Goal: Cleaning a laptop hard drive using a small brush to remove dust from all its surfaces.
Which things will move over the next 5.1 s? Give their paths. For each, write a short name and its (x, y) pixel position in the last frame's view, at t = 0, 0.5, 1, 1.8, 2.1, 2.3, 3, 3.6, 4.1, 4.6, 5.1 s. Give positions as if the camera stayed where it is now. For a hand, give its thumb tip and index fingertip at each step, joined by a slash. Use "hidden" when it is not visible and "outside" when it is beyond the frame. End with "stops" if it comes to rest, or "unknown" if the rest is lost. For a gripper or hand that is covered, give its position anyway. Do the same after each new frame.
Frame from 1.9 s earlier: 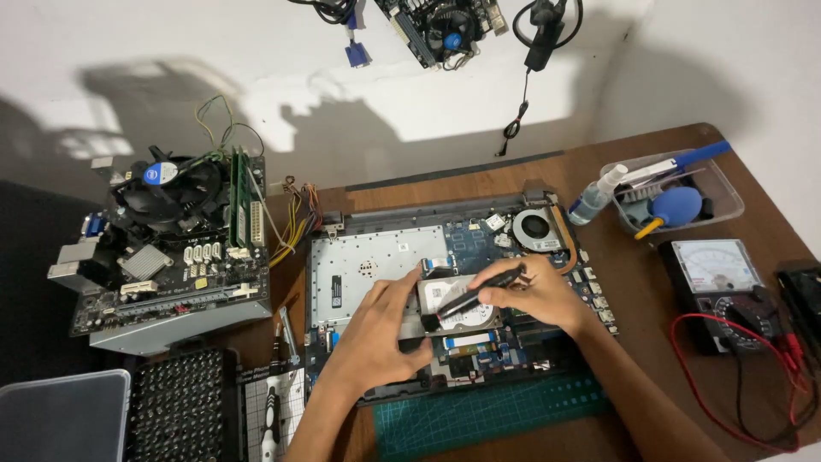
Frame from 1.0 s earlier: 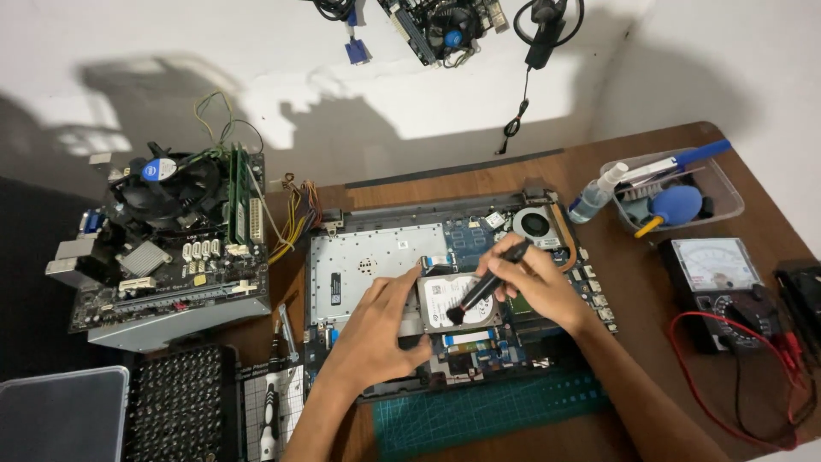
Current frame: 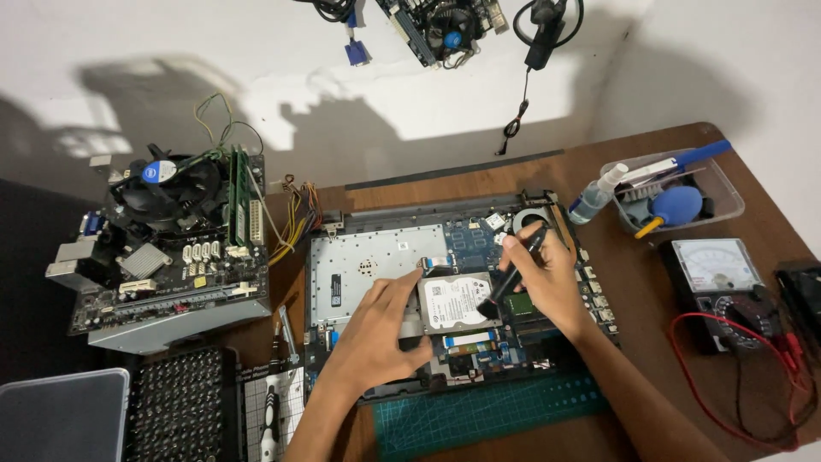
small black brush: (513, 273) (503, 270) (489, 265) (477, 277) (474, 280) (475, 276) (459, 290) (463, 294) (482, 275) (480, 282) (483, 274)
left hand: (426, 341)/(420, 269) (432, 346)/(421, 271) (429, 346)/(421, 280) (426, 343)/(424, 277) (427, 341)/(426, 278) (430, 342)/(423, 278) (432, 350)/(423, 279) (429, 353)/(425, 286) (428, 352)/(421, 286) (431, 350)/(422, 286) (424, 340)/(428, 283)
right hand: (508, 244)/(510, 252) (505, 251)/(504, 242) (486, 268)/(491, 259) (479, 293)/(480, 266) (476, 296)/(476, 266) (477, 290)/(480, 263) (464, 305)/(473, 275) (464, 312)/(473, 285) (476, 292)/(492, 267) (475, 300)/(494, 272) (475, 290)/(495, 270)

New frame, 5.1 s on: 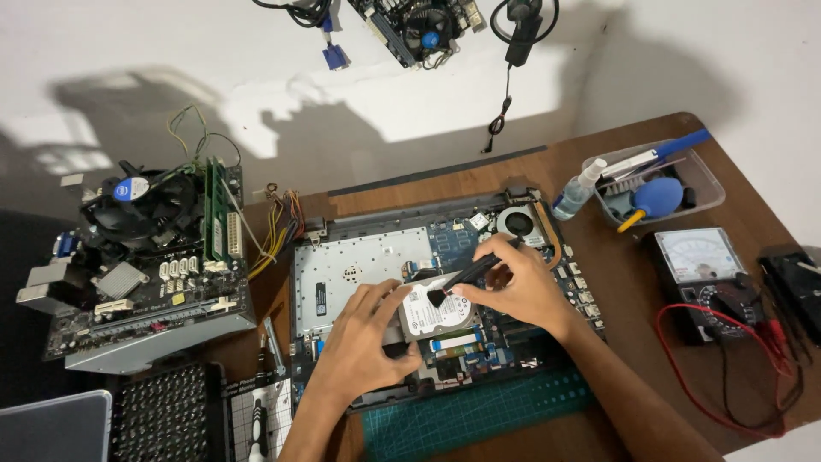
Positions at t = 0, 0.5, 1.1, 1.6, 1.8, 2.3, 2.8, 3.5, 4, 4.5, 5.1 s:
small black brush: (466, 276) (469, 276) (459, 286) (456, 286) (456, 282) (463, 274) (455, 273) (451, 281) (451, 277) (449, 283) (450, 273)
left hand: (410, 346)/(412, 288) (413, 344)/(413, 288) (413, 342)/(413, 290) (413, 342)/(422, 298) (414, 341)/(415, 288) (416, 340)/(406, 276) (408, 349)/(403, 269) (409, 354)/(403, 270) (413, 349)/(404, 270) stops
right hand: (459, 293)/(477, 271) (459, 294)/(475, 274) (454, 302)/(466, 280) (460, 291)/(460, 279) (463, 290)/(457, 271) (478, 271)/(477, 251) (476, 277)/(470, 256) (471, 281)/(457, 270) (472, 276)/(459, 265) (471, 279)/(460, 271) (473, 275)/(462, 263)

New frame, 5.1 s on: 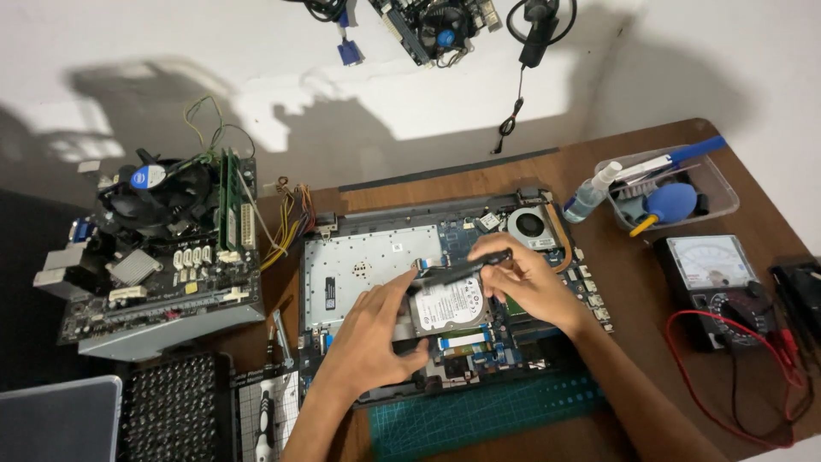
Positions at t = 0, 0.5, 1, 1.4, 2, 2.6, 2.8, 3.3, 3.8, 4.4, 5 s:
small black brush: (460, 271) (462, 282) (459, 286) (464, 289) (463, 284) (462, 275) (461, 279) (475, 292) (482, 279) (470, 266) (485, 257)
right hand: (484, 274)/(473, 261) (484, 277)/(471, 268) (482, 278)/(468, 271) (485, 274)/(474, 271) (488, 271)/(473, 270) (488, 272)/(475, 269) (485, 273)/(474, 269) (492, 262)/(475, 271) (500, 249)/(489, 256) (498, 257)/(484, 254) (510, 244)/(501, 244)

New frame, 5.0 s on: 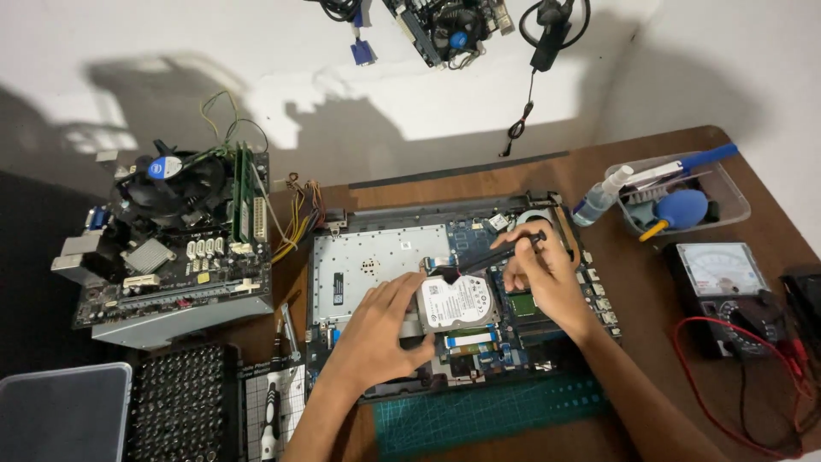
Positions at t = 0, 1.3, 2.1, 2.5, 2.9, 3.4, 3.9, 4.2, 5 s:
small black brush: (494, 255) (495, 264) (497, 261) (488, 259) (489, 261) (475, 263) (513, 252) (520, 248) (528, 247)
right hand: (519, 243)/(510, 244) (520, 245)/(508, 249) (524, 247)/(510, 244) (516, 249)/(504, 245) (517, 249)/(503, 246) (502, 260)/(486, 254) (533, 233)/(530, 245) (543, 227)/(533, 239) (546, 224)/(537, 240)

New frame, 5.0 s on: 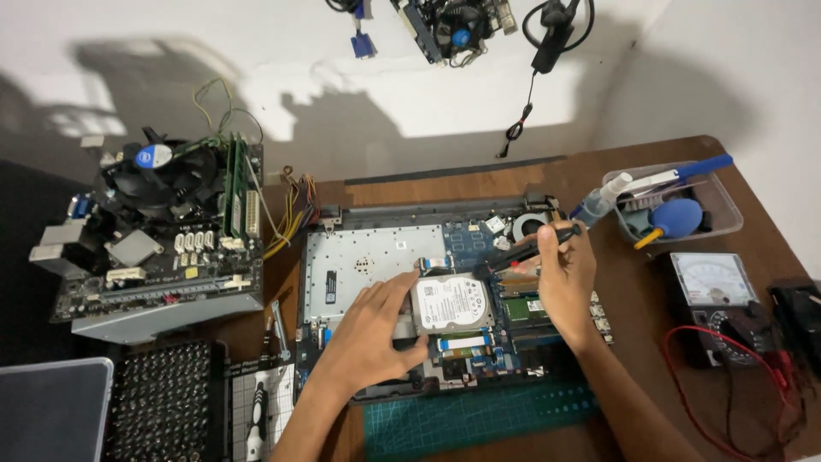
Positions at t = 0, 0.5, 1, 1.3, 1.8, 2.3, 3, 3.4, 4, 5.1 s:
small black brush: (526, 252) (505, 284) (480, 272) (472, 278) (467, 276) stops
right hand: (545, 229)/(535, 244) (508, 247)/(508, 261) (501, 264)/(489, 260) (497, 280)/(481, 266) (491, 285)/(479, 268) (490, 288)/(477, 273) (491, 281)/(482, 260) stops

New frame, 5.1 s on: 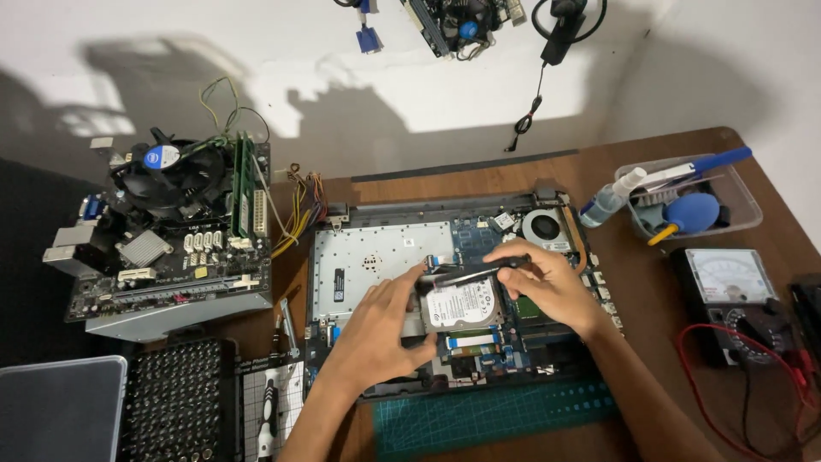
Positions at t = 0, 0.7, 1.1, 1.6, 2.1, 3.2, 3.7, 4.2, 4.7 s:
small black brush: (473, 272) (487, 289) (498, 284) (510, 280) (538, 260) (504, 256) (501, 255) (477, 270) (479, 288)
right hand: (503, 275)/(488, 263) (508, 267)/(493, 269) (513, 254)/(503, 258) (519, 246)/(521, 255) (551, 231)/(556, 239) (526, 251)/(523, 245) (524, 253)/(522, 246) (488, 281)/(478, 265) (493, 275)/(480, 277)

